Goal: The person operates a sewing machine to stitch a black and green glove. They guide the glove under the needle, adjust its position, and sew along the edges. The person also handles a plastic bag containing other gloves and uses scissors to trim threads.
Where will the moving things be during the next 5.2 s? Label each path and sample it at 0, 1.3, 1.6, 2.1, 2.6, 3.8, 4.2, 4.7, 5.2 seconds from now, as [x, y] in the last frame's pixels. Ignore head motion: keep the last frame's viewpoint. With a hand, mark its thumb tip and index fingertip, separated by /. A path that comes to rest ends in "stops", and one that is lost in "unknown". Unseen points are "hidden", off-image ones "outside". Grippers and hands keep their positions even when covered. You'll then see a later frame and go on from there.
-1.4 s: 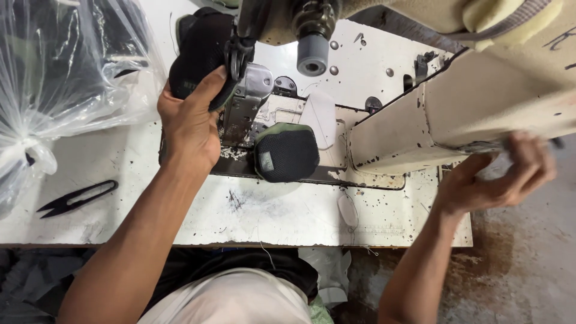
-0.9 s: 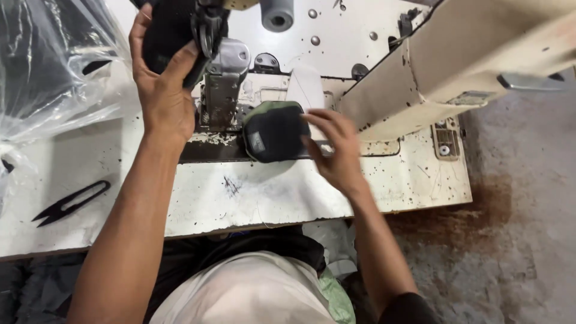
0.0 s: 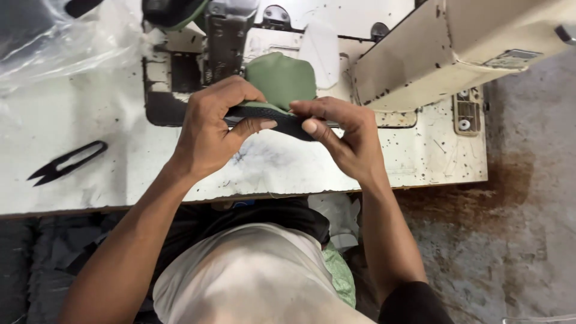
black and green padded fabric piece: [272, 120] [176, 7] outside outside outside outside outside outside outside
black and green padded fabric piece: [281, 79] [281, 79] [281, 79] [281, 79] [281, 79] [281, 79] [281, 79] [276, 84] [256, 138]
metal sewing machine lever: [566, 35] [566, 35] [534, 51] [550, 35] [554, 34] [560, 32] [509, 62] [574, 38] [574, 38]
left hand: [274, 123]/[260, 106] [191, 26]/[184, 0] [179, 14]/outside outside [187, 18]/outside [192, 26]/[179, 21] [198, 12]/[190, 16] [205, 32]/[200, 42] [254, 128]/[247, 103]
right hand: [298, 126]/[295, 104] [330, 13]/[336, 3] [506, 53]/[523, 45] [520, 42]/[540, 30] [530, 39]/[548, 29] [530, 44]/[549, 26] [502, 64]/[509, 57] [295, 112]/[284, 84] [287, 119]/[275, 105]

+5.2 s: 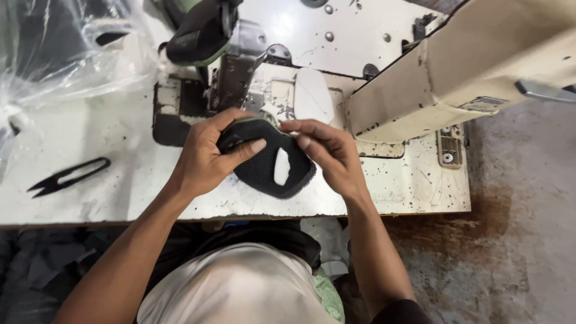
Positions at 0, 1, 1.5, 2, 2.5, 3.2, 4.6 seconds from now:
black and green padded fabric piece: [268, 157] [213, 56] [200, 31] [201, 21] [199, 23] [183, 21] [203, 22]
small white scrap: [282, 167] [224, 64] [217, 36] [203, 27] [200, 9] [174, 28] [210, 13]
metal sewing machine lever: [545, 92] [545, 92] [545, 92] [515, 94] [526, 80] [526, 83] [511, 92]
left hand: [266, 148]/[260, 124] [220, 13]/[214, 8] [221, 54]/[216, 26] [209, 48]/[209, 21] [203, 21]/[204, 3] [178, 29]/[178, 29] [209, 36]/[192, 18]
right hand: [297, 141]/[286, 128] [245, 37]/[254, 45] [258, 37]/[259, 36] [500, 102]/[509, 91] [514, 98]/[525, 79] [518, 98]/[525, 85] [532, 94]/[527, 77]

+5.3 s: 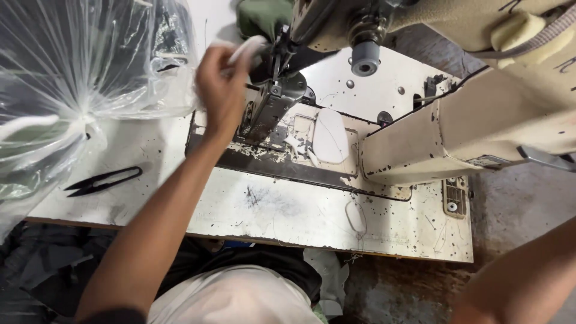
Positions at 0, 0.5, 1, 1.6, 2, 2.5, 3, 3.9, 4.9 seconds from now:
black and green padded fabric piece: hidden hidden hidden hidden hidden hidden [211, 155] [269, 188] [270, 128]
clear plastic bag of fabric pieces: [90, 76] [90, 76] [58, 82] [63, 84] [61, 86] [55, 88] [93, 84] stops
left hand: [245, 56]/[243, 56] [171, 87]/[159, 75] [140, 42]/[151, 37] [149, 78]/[156, 42] [162, 57]/[168, 12] [169, 56]/[167, 50] [227, 197]/[236, 188] [265, 183]/[263, 163] [266, 88]/[258, 86]

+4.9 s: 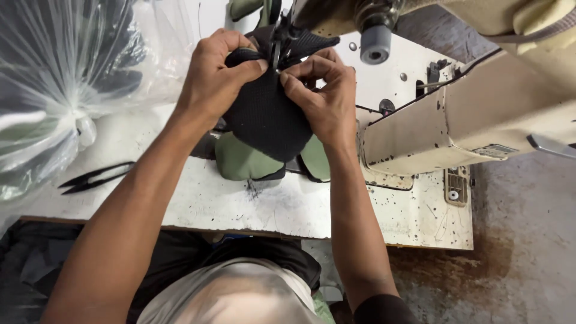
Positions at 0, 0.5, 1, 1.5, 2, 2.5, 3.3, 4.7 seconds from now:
black and green padded fabric piece: [267, 106] [257, 79] [236, 63] [240, 59] [235, 43] [232, 40] [251, 57] [229, 12]
black and green padded fabric piece: [315, 158] [315, 158] [315, 158] [315, 158] [315, 158] [315, 158] [315, 158] [304, 174]
metal sewing machine lever: [551, 146] [551, 146] [522, 129] [513, 132] [518, 137] [516, 135] [532, 128] [547, 147]
left hand: [262, 63]/[254, 61] [269, 77]/[244, 24] [238, 89]/[238, 66] [236, 74]/[236, 53] [243, 73]/[241, 59] [234, 61]/[218, 44] [249, 74]/[237, 62] [304, 176]/[302, 141]
right hand: [286, 76]/[289, 73] [288, 60]/[294, 70] [502, 137]/[524, 127] [504, 149]/[516, 135] [501, 149]/[519, 142] [505, 143]/[510, 139] [514, 139]/[521, 130] [344, 169]/[338, 158]

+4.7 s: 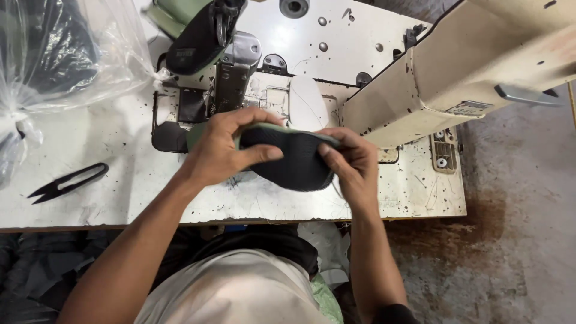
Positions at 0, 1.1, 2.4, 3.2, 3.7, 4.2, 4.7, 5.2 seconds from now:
black and green padded fabric piece: [290, 157] [224, 78] [203, 59] [208, 67] [207, 62] [206, 59] [204, 60] [200, 56]
left hand: [281, 157]/[277, 121] [218, 26]/[217, 27] [211, 100]/[187, 40] [212, 118]/[212, 64] [222, 81]/[220, 61] [218, 74]/[219, 60] [228, 84]/[218, 62] [229, 79]/[215, 56]
right hand: [325, 147]/[319, 136] [242, 47]/[251, 53] [241, 99]/[239, 84] [225, 123]/[238, 117] [278, 94]/[278, 85] [239, 93]/[253, 76] [259, 78]/[262, 76] [242, 91]/[261, 83]

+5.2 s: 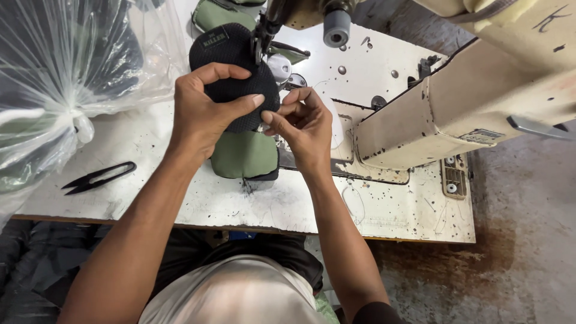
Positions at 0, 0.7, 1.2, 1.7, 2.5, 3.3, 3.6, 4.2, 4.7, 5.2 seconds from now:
black and green padded fabric piece: [234, 77] [243, 58] [241, 45] [238, 54] [229, 52] [251, 42] [246, 21] [242, 61] [223, 67] [223, 67]
black and green padded fabric piece: [245, 156] [245, 156] [245, 156] [245, 156] [245, 156] [245, 156] [245, 156] [246, 158] [261, 157] [263, 149]
metal sewing machine lever: [537, 128] [517, 132] [517, 120] [516, 120] [518, 130] [530, 114] [509, 134] [516, 131] stops
left hand: [259, 100]/[248, 78] [246, 87]/[243, 64] [239, 59]/[240, 44] [246, 76]/[236, 56] [204, 74]/[196, 69] [251, 66]/[240, 53] [252, 50]/[237, 36] [239, 94]/[204, 66] [234, 159]/[228, 136] [259, 144]/[250, 131]
right hand: [270, 111]/[287, 105] [510, 142]/[514, 134] [511, 140]/[520, 125] [511, 135]/[520, 125] [517, 141]/[514, 132] [520, 125]/[527, 114] [502, 138]/[504, 134] [267, 181]/[269, 153] [275, 167]/[275, 153] [273, 143]/[269, 132]

